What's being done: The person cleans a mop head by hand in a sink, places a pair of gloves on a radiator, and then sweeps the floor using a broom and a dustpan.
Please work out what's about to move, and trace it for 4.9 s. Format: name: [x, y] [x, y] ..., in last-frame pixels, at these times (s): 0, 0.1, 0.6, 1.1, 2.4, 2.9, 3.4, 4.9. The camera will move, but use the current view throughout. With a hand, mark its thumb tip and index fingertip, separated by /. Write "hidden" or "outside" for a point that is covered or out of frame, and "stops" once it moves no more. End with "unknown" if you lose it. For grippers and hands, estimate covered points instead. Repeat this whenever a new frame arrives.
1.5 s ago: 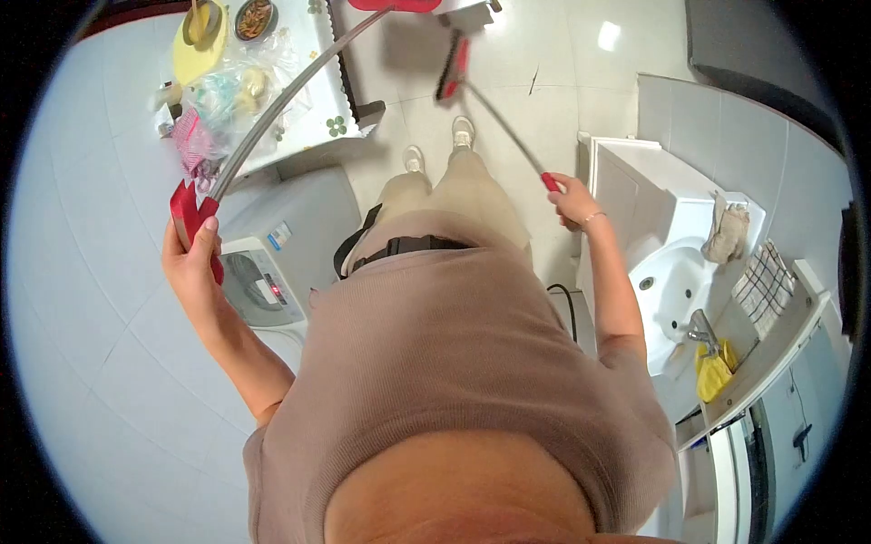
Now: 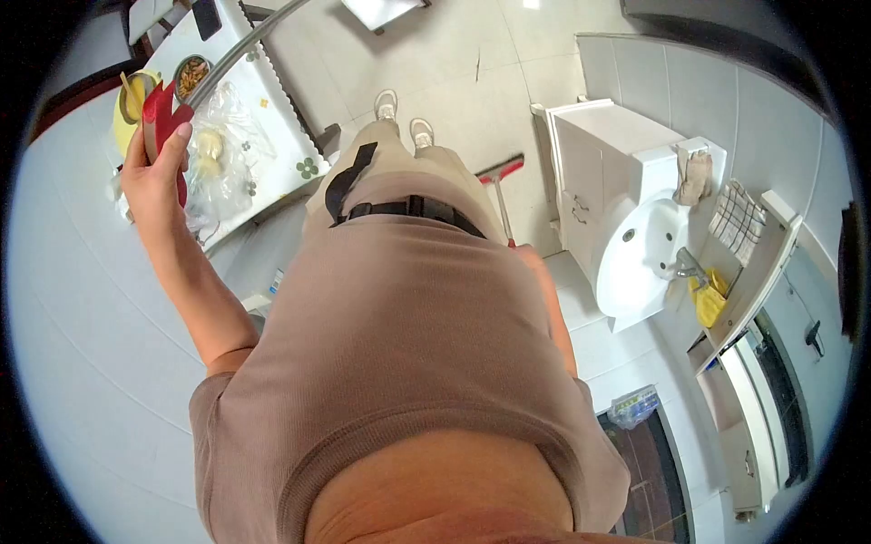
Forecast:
red broom with metal handle: [506, 220] [492, 205] [488, 39] [561, 15] outside outside outside outside
red long-handled dustpan: [245, 44] [238, 33] outside outside outside outside outside outside
left hand: [185, 119]/[173, 111] [178, 104]/[166, 94] [177, 74]/[165, 63] outside outside outside outside outside
right hand: [505, 251]/[509, 254] [496, 226]/[498, 232] [485, 46]/[488, 49] [575, 70]/[569, 71] outside [614, 3]/[614, 5] [622, 15]/[621, 16] [608, 7]/[592, 1]

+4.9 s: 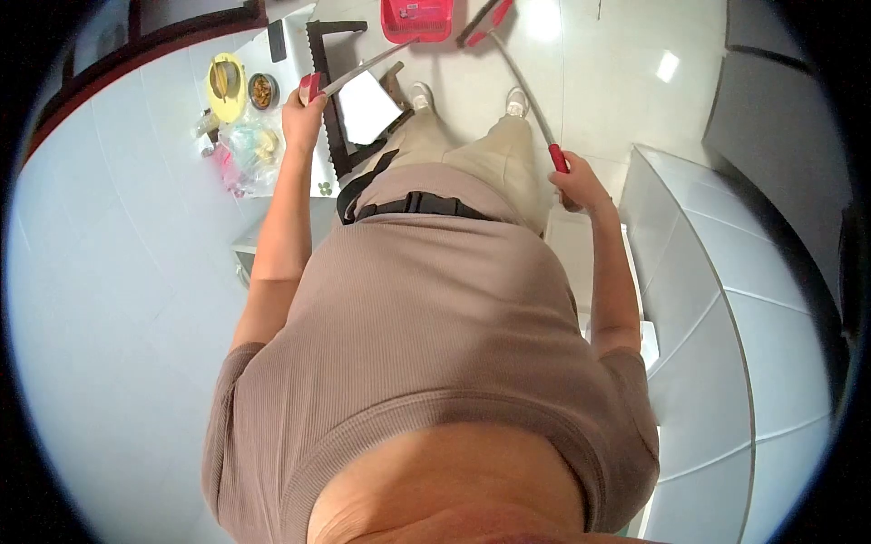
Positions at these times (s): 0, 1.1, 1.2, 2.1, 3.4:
red broom with metal handle: [527, 92] [529, 52] [546, 46] [395, 40] [513, 50]
red long-handled dustpan: [378, 57] [327, 46] [325, 48] [281, 41] [333, 78]
left hand: [324, 92]/[316, 89] [292, 83]/[289, 83] [293, 88]/[293, 85] [254, 95]/[253, 93] [312, 112]/[311, 104]
right hand: [556, 173]/[552, 156] [598, 97]/[595, 89] [612, 98]/[612, 87] [439, 58]/[441, 58] [595, 70]/[600, 73]

